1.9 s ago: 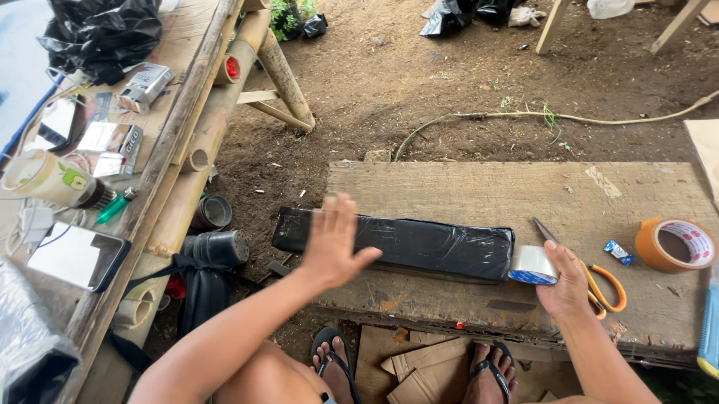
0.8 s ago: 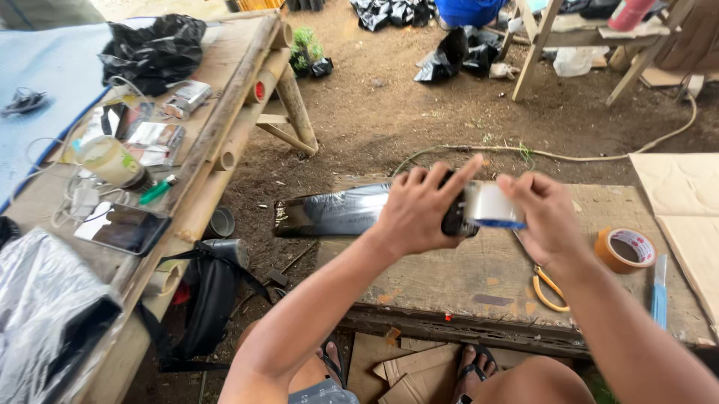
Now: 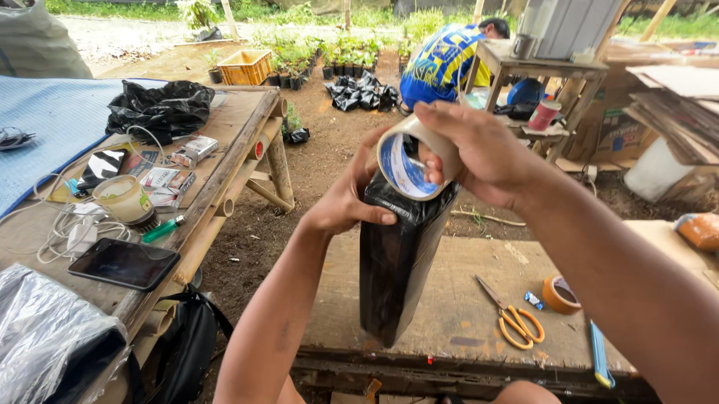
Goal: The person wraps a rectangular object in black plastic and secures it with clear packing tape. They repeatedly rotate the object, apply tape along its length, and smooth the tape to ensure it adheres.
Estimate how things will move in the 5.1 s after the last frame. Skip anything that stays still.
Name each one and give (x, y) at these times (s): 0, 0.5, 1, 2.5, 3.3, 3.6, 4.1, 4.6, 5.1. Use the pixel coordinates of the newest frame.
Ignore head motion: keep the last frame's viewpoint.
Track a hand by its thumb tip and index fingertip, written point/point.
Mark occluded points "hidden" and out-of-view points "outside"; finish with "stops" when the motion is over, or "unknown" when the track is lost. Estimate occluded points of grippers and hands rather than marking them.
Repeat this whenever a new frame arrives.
long box wrapped in black plastic: (402, 258) (377, 263) (371, 243) (387, 271) (378, 281) (374, 271) (382, 274) (380, 277) (363, 252)
clear packing tape roll: (418, 158) (381, 157) (364, 126) (414, 164) (467, 255) (461, 259) (476, 280) (460, 313) (415, 259)
left hand: (395, 224)/(392, 126) (410, 205)/(338, 124) (370, 162)/(343, 111) (421, 209)/(385, 143) (423, 252)/(424, 232) (411, 243)/(417, 230) (397, 276)/(409, 240) (390, 287)/(400, 243) (378, 263)/(394, 203)
right hand: (421, 105)/(410, 132) (389, 127)/(378, 132) (360, 273)/(345, 234) (423, 129)/(414, 150) (491, 222)/(484, 249) (489, 228)/(470, 248) (509, 247)/(492, 275) (482, 293)/(477, 307) (435, 231)/(423, 242)

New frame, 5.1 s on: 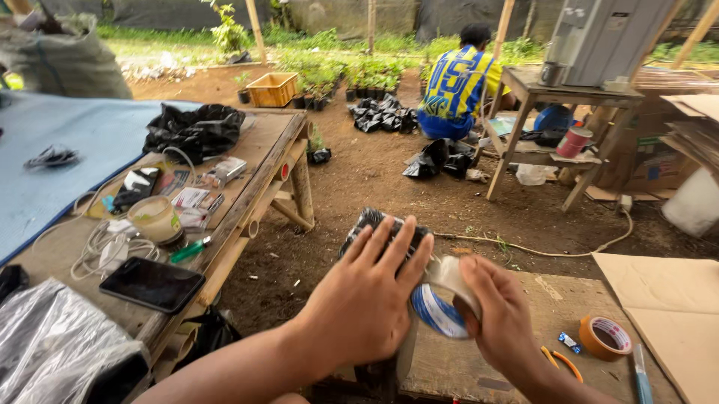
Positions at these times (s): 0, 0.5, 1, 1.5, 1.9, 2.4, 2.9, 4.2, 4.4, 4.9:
long box wrapped in black plastic: (388, 292) (389, 283) (402, 295) (367, 268) (304, 310) (334, 296) (402, 303) (416, 306) (414, 306) (410, 310)
clear packing tape roll: (445, 299) (426, 292) (429, 305) (422, 298) (327, 271) (300, 261) (335, 279) (349, 285) (337, 276) (350, 298)
left hand: (405, 306)/(425, 237) (388, 292)/(414, 222) (389, 300)/(419, 231) (374, 306)/(414, 254) (301, 319)/(311, 240) (290, 311)/(274, 238) (334, 310)/(317, 263) (320, 303)/(315, 278) (317, 297)/(310, 279) (307, 304)/(316, 288)
right hand: (468, 267)/(454, 279) (440, 258)/(428, 276) (432, 268)/(418, 280) (447, 272)/(431, 282) (401, 335)/(398, 347) (432, 301)/(424, 324) (472, 299)/(489, 282) (357, 298)/(362, 279) (340, 287)/(346, 270) (358, 314)/(364, 295)

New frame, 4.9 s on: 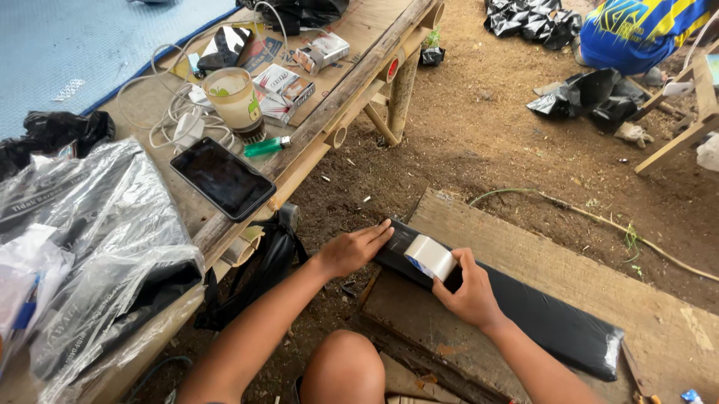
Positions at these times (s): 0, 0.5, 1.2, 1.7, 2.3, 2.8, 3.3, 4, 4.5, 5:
long box wrapped in black plastic: (500, 297) (501, 302) (487, 303) (493, 313) (494, 316) (490, 315) (479, 285) (469, 304) (464, 299) (464, 299)
clear packing tape roll: (429, 258) (435, 260) (575, 333) outside outside outside outside outside outside outside
left hand: (375, 242)/(390, 227) (392, 244)/(389, 210) (408, 230)/(402, 235) (427, 242)/(419, 243) (430, 245)/(420, 247) (427, 244)/(413, 223) (445, 182)/(432, 170) outside outside outside
right hand: (433, 280)/(448, 261) (437, 278)/(449, 257) (558, 348)/(582, 347) (698, 397)/outside (680, 390)/outside (673, 391)/outside (624, 392)/outside outside outside outside

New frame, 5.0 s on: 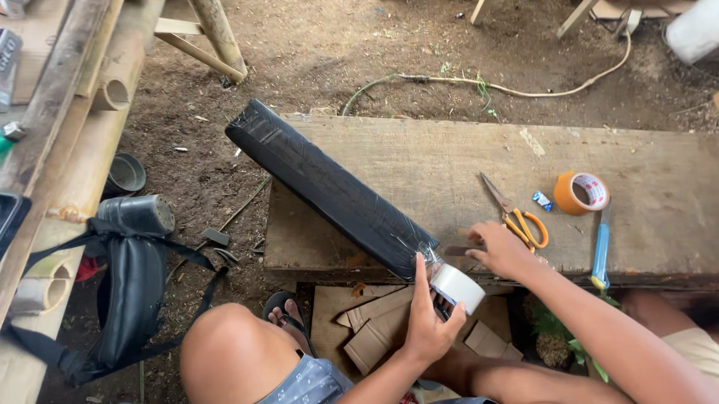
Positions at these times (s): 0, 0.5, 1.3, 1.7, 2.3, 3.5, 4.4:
long box wrapped in black plastic: (331, 189) (331, 189) (331, 189) (331, 189) (338, 196) (408, 174) (425, 246)
clear packing tape roll: (457, 290) (459, 302) (461, 298) (452, 303) (424, 364) hidden (246, 230)
small dark cutter blade: (458, 250) (457, 256) (434, 260) (459, 246) (471, 237) stops
left hand: (460, 307)/(420, 260) (458, 316)/(437, 286) (461, 310)/(441, 282) (455, 314)/(440, 280) (426, 389)/(426, 364) (309, 321)/(316, 262) (259, 233)/(253, 191)
right hand: (469, 255)/(473, 239) (466, 267)/(466, 253) (456, 273)/(442, 265) (466, 253)/(468, 247) (437, 274)/(429, 275) (491, 174)/(461, 186) (561, 231)/(524, 215)

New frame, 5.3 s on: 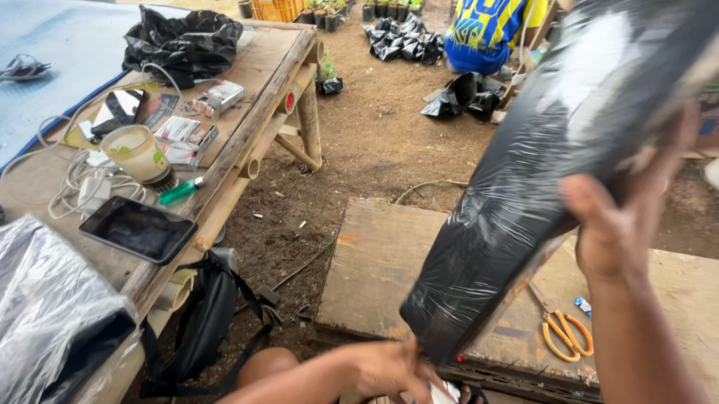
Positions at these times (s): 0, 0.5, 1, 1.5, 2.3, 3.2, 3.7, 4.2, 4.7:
long box wrapped in black plastic: (539, 180) (437, 265) (417, 292) (417, 270) (435, 257) stops
clear packing tape roll: (443, 393) hidden hidden hidden (404, 247) (397, 324) (388, 304) (389, 305) (390, 314)
left hand: (428, 400)/(440, 364) (354, 395)/(381, 353) (355, 380)/(380, 344) (354, 381)/(381, 345) (402, 264)/(407, 209) (372, 256)/(368, 242) (371, 252)/(365, 243) (357, 263)/(368, 225) (366, 317)/(378, 242)
right hand: (557, 207)/(707, 111) (419, 264)/(396, 199) (436, 317)/(361, 296) (410, 270)/(365, 252) (418, 295)/(427, 239) (394, 315)/(397, 328) (386, 300)/(386, 308) (388, 300)/(387, 308) (399, 313)/(394, 327)

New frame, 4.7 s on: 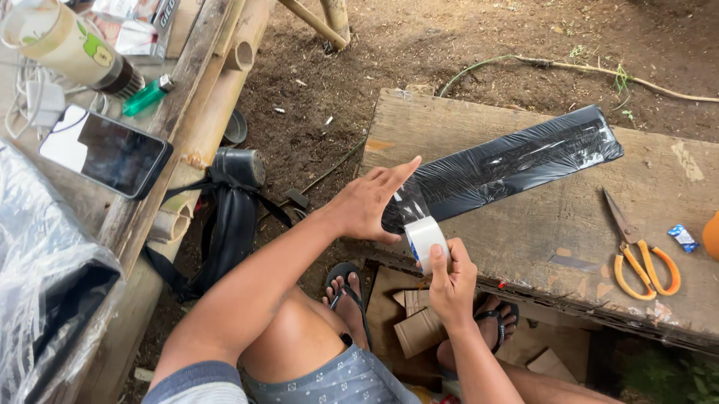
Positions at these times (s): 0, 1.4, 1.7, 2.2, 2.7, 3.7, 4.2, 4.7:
long box wrapped in black plastic: (500, 171) (495, 166) (498, 165) (498, 172) (487, 162) (489, 161) (475, 154) (486, 182)
clear packing tape roll: (427, 244) (424, 246) (429, 246) (423, 217) (426, 224) (429, 242) (421, 226) (420, 208)
left hand: (397, 244)/(416, 155) (393, 235)/(407, 162) (397, 233)/(411, 152) (402, 208)/(421, 169) (398, 239)/(392, 178) (397, 234)/(423, 167) (390, 221)/(412, 151) (391, 219)/(424, 175)
right hand: (437, 244)/(431, 257) (433, 247)/(434, 259) (437, 245)/(435, 257) (439, 218)/(430, 218) (444, 224)/(436, 228) (439, 241)/(439, 253) (521, 150)/(495, 157) (520, 201)/(543, 185)

